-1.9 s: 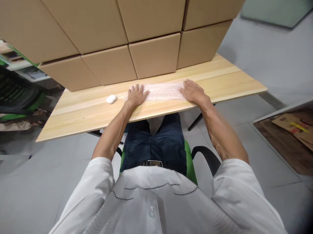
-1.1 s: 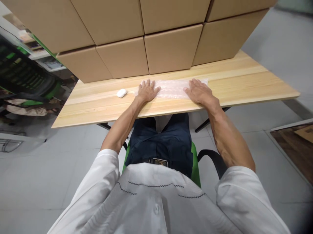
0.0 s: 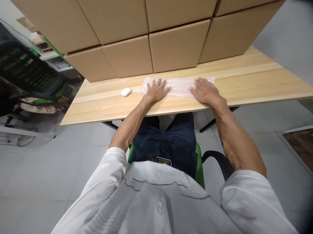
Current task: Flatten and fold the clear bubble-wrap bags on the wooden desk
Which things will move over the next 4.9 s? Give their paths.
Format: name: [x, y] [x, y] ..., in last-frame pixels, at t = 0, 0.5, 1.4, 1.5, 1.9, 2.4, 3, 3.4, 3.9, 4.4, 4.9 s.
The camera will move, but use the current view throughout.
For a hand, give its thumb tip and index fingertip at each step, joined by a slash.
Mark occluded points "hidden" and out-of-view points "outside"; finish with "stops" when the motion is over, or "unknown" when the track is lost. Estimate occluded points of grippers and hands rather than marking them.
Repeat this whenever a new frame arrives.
left hand: [170, 88]/[166, 81] [161, 89]/[157, 81] [167, 95]/[166, 86] [166, 96]/[167, 87] [166, 95]/[167, 85] [166, 92]/[167, 91] [166, 91]/[167, 88] [163, 91]/[167, 82] [156, 88]/[160, 86] [153, 79]/[150, 81] [151, 80]/[151, 80]
right hand: [189, 88]/[196, 79] [189, 88]/[195, 79] [191, 96]/[187, 92] [191, 95]/[187, 91] [194, 90]/[192, 93] [192, 94]/[191, 95] [194, 89]/[194, 92] [197, 89]/[194, 92] [199, 86]/[196, 90] [207, 79]/[204, 83] [204, 77]/[207, 80]

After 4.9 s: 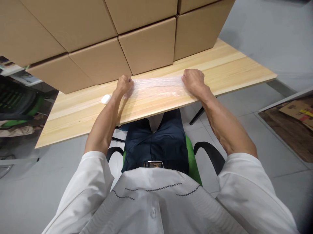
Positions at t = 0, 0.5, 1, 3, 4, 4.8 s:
left hand: [131, 84]/[131, 84] [134, 78]/[131, 74] [150, 94]/[148, 83] [155, 86]/[150, 80] [154, 87]/[150, 80] [144, 90]/[140, 83]

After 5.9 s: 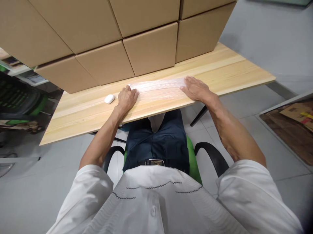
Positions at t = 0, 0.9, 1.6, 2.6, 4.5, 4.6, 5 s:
clear bubble-wrap bag: [159, 90] [161, 91] [161, 106] [161, 107] [162, 94] [162, 96] [162, 98]
left hand: [137, 92]/[136, 95] [148, 93]/[149, 86] [141, 125]/[139, 108] [130, 118]/[134, 109] [128, 96]/[123, 95] [127, 98]/[124, 96] [124, 102]/[127, 102]
right hand: [180, 88]/[183, 78] [179, 88]/[182, 78] [185, 114]/[181, 95] [189, 103]/[181, 95] [190, 86]/[190, 84] unknown

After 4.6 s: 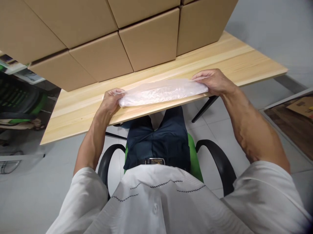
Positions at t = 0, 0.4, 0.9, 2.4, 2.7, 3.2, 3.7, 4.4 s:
left hand: [126, 95]/[122, 93] [123, 100]/[126, 99] [146, 92]/[144, 82] [164, 99]/[167, 91] [161, 100]/[164, 94] [153, 104]/[155, 96] [176, 103]/[171, 89] [153, 101]/[147, 91]

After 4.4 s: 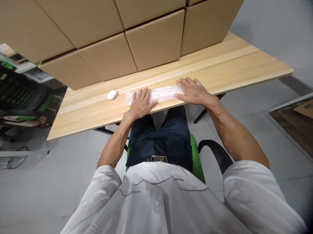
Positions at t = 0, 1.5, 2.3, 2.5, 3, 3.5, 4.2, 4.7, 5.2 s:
clear bubble-wrap bag: [162, 94] [161, 94] [164, 97] [167, 103] [164, 110] [156, 110] [135, 103] [135, 98] [139, 96]
left hand: [157, 100]/[151, 90] [170, 97]/[171, 88] [173, 105]/[173, 92] [172, 114]/[174, 96] [160, 111]/[170, 105] [155, 109]/[158, 99] [132, 100]/[135, 100] [129, 92]/[129, 88] [141, 92]/[138, 88]
right hand: [174, 95]/[174, 81] [181, 91]/[184, 79] [200, 88]/[195, 81] [200, 95]/[193, 90] [195, 101]/[188, 98] [165, 109]/[160, 110] [140, 111]/[135, 107] [145, 104]/[141, 99] [147, 99]/[145, 93]

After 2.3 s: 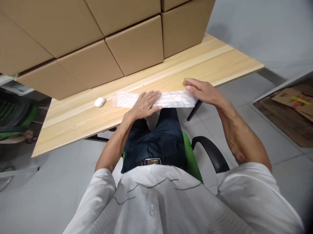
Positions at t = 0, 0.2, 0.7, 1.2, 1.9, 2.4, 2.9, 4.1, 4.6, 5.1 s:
clear bubble-wrap bag: [153, 99] [156, 105] [154, 112] [146, 113] [124, 108] [124, 103] [129, 101] [127, 97] [128, 97] [128, 100]
left hand: [162, 107]/[161, 94] [162, 116]/[162, 98] [150, 114]/[160, 107] [146, 112]/[147, 102] [121, 106]/[124, 105] [117, 98]/[117, 94] [129, 96]/[127, 93] [131, 99]/[133, 98] [133, 99]/[134, 102] [134, 101]/[135, 103]
right hand: [185, 88]/[181, 82] [185, 95]/[179, 91] [182, 101]/[175, 99] [155, 112]/[150, 113] [130, 116]/[125, 112] [135, 108]/[130, 103] [137, 103]/[134, 97] [135, 101]/[134, 99] [137, 84]/[138, 83] [144, 81]/[140, 76]

